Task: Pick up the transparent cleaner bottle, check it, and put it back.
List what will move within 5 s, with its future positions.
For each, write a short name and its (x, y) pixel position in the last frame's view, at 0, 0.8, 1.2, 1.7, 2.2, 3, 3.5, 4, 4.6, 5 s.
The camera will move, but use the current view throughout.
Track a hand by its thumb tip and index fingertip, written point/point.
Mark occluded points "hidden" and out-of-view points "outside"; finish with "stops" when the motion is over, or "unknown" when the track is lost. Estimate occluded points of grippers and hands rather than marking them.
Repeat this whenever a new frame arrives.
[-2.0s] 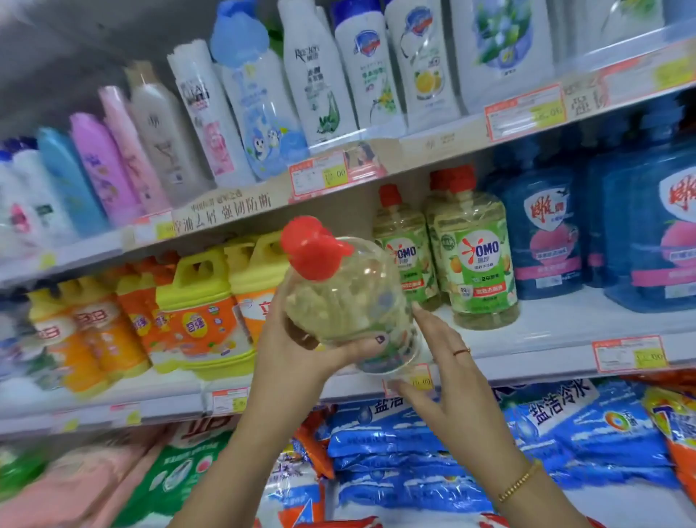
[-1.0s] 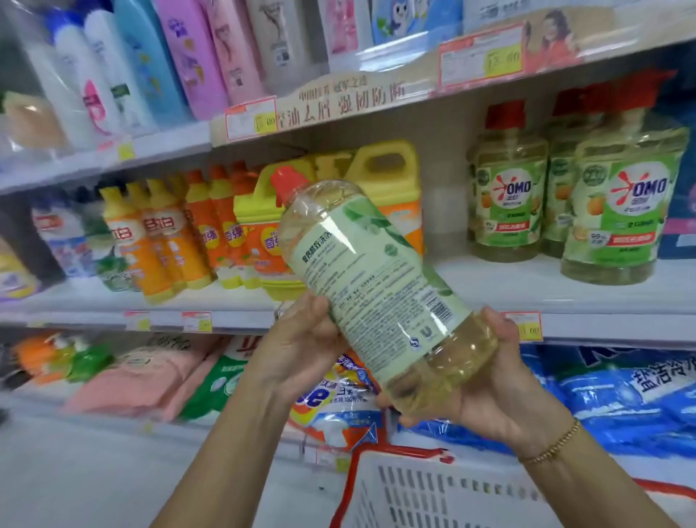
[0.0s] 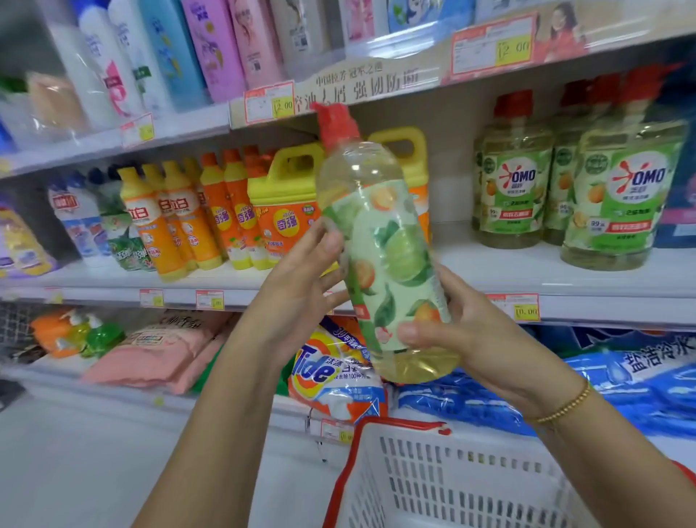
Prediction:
clear OMO bottle with red pump: (383, 256) (332, 331) (267, 399) (307, 472) (313, 488) hidden hidden hidden hidden (313, 480)
clear OMO bottle with red pump: (623, 183) (623, 183) (623, 183) (623, 183) (623, 183) (622, 184) (619, 191) (636, 225) (428, 224) (371, 225)
left hand: (354, 239)/(361, 220) (281, 248)/(308, 272) (291, 392)/(264, 341) (317, 488)/(307, 430) (327, 509)/(315, 452) (619, 205)/(578, 183) (647, 231)/(599, 176) (648, 297)/(627, 194) (451, 232)/(422, 205) (321, 250)/(365, 221)
right hand: (390, 345)/(389, 261) (372, 299)/(322, 346) (371, 401)/(372, 393) (403, 425)/(401, 414) (412, 426)/(411, 419) (673, 268)/(668, 283) (639, 273)/(695, 230) (602, 289)/(638, 249) (451, 323)/(517, 227) (492, 274)/(399, 258)

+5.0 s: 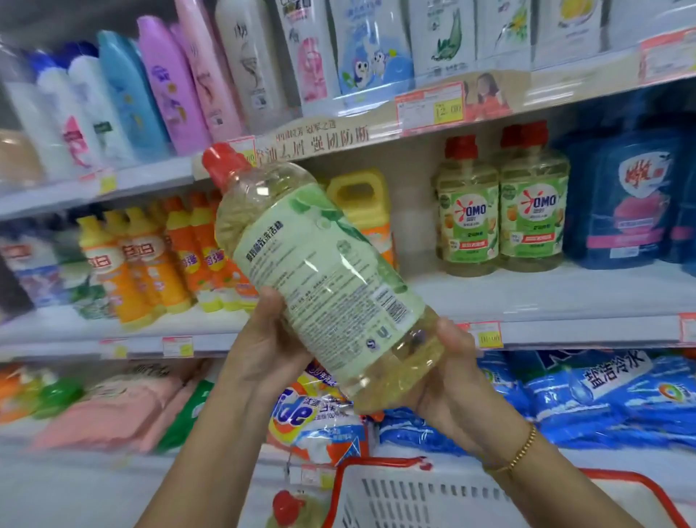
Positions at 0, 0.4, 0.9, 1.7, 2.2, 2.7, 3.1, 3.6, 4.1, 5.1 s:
clear OMO bottle with red pump: (326, 283) (298, 285) (339, 298) (265, 398) outside outside outside outside stops
clear OMO bottle with red pump: (469, 213) (469, 213) (469, 213) (469, 213) (469, 213) (469, 213) (469, 213) (469, 213) (472, 212) (496, 247)
left hand: (279, 312)/(325, 272) (296, 263)/(303, 252) (266, 277)/(290, 247) (234, 367)/(240, 316) outside/(250, 510) outside outside (338, 371)/(314, 402) (490, 231)/(454, 216) (508, 299)/(484, 211)
right hand: (439, 324)/(361, 304) (308, 384)/(338, 271) (392, 337)/(349, 327) (313, 427)/(292, 421) (330, 522)/(315, 494) (324, 521)/(312, 489) (333, 518)/(312, 488) (436, 314)/(447, 317) (576, 291)/(584, 304) (480, 290)/(514, 236)

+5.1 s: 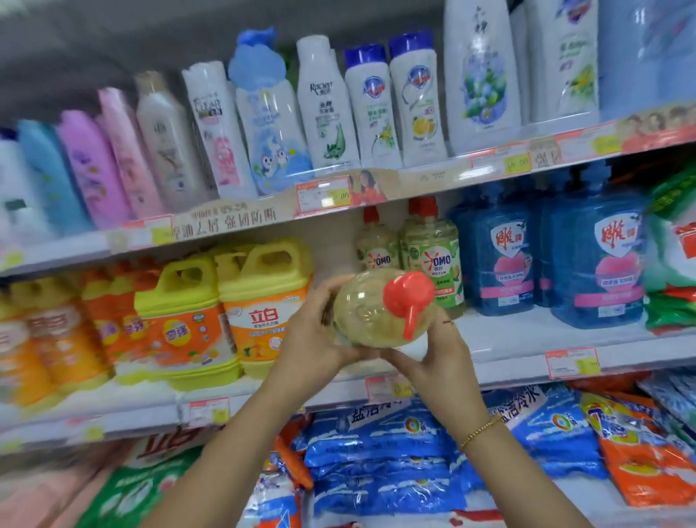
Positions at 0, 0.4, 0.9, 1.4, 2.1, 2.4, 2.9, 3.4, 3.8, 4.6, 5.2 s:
clear OMO bottle with red pump: (381, 309) (271, 330) (213, 329) (194, 346) (198, 345) (172, 369) (184, 395) (92, 493) outside outside hidden
left hand: (390, 355)/(364, 281) (296, 367)/(259, 305) (210, 329)/(210, 302) (179, 360)/(193, 320) (208, 335)/(194, 310) (132, 335)/(174, 316) (145, 348)/(189, 365) (95, 463)/(81, 440) outside outside (390, 313)/(381, 310)
right hand: (374, 347)/(398, 298) (308, 383)/(328, 310) (267, 419)/(294, 331) (299, 358)/(245, 362) (254, 423)/(282, 328) (229, 422)/(268, 349) (183, 427)/(246, 353) outside/(180, 506) outside outside (477, 326)/(490, 328)

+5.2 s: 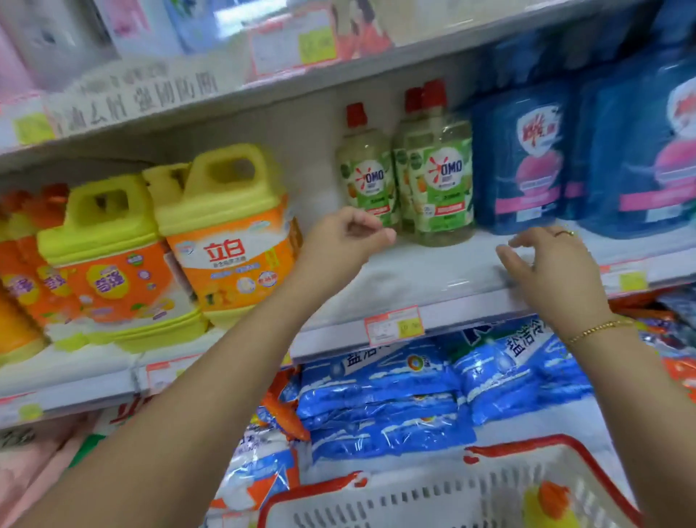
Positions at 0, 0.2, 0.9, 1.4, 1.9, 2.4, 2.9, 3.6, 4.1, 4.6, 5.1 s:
clear OMO bottle with red pump: (440, 172) (437, 174) (432, 195) (414, 258) (218, 208) (96, 210) (102, 246) (169, 322) outside outside outside
left hand: (392, 235)/(381, 231) (435, 205)/(416, 195) (467, 227)/(427, 184) (424, 334)/(381, 219) (217, 223)/(194, 186) outside/(47, 140) (72, 180)/(94, 167) (57, 232)/(156, 254) outside outside outside
right hand: (500, 246)/(513, 247) (508, 249)/(518, 271) (491, 251)/(512, 209) (428, 322)/(421, 281) (267, 353)/(314, 216) (218, 370)/(186, 259) (43, 492)/(93, 196) (123, 239)/(0, 377) (88, 520)/(93, 488) outside outside

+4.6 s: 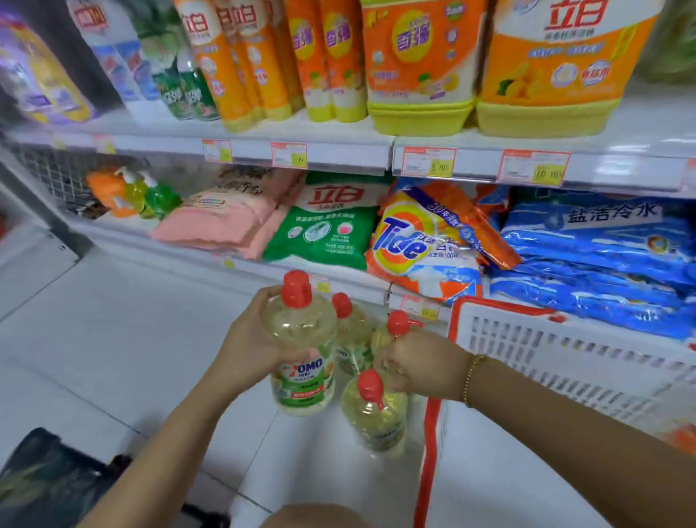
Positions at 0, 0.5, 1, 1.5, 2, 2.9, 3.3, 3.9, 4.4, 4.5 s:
clear OMO bottle with red pump: (301, 346) (317, 371) (323, 368) hidden hidden hidden hidden hidden hidden hidden
left hand: (319, 360)/(298, 295) (333, 392)/(309, 340) (306, 369)/(301, 341) outside outside outside outside outside outside outside
right hand: (391, 378)/(375, 363) (381, 376)/(370, 365) (379, 355)/(370, 349) outside outside outside outside outside outside outside

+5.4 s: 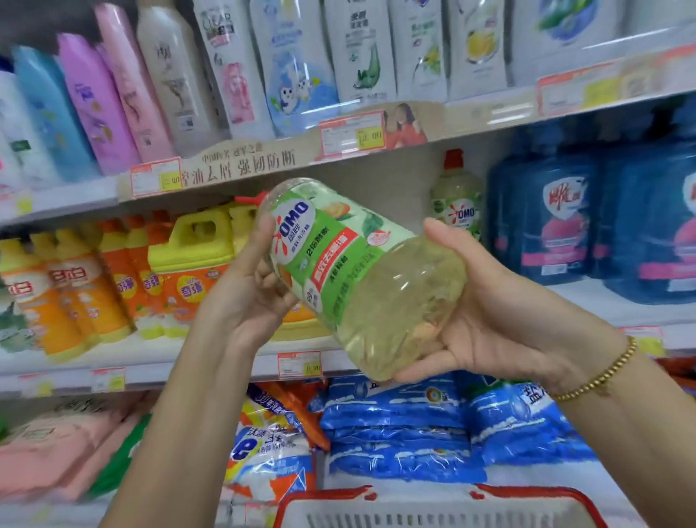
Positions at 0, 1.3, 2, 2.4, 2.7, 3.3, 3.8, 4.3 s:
clear OMO bottle with red pump: (353, 272) (419, 225) (408, 203) stops
clear OMO bottle with red pump: (458, 201) (458, 201) (459, 215) (467, 215) (478, 229) (391, 224) (328, 228) (315, 219)
left hand: (279, 222)/(298, 219) (438, 240)/(413, 221) (485, 206)/(430, 182) (488, 207)/(465, 202) (495, 255)/(464, 214) (428, 233)/(359, 188) (311, 200)/(306, 195) (296, 219)/(295, 199)
right hand: (422, 225)/(353, 283) (506, 275)/(515, 290) (514, 263)/(517, 261) (512, 254)/(526, 230) (496, 265)/(513, 221) (436, 311)/(459, 232) (378, 331)/(415, 231) (421, 223)/(383, 216)

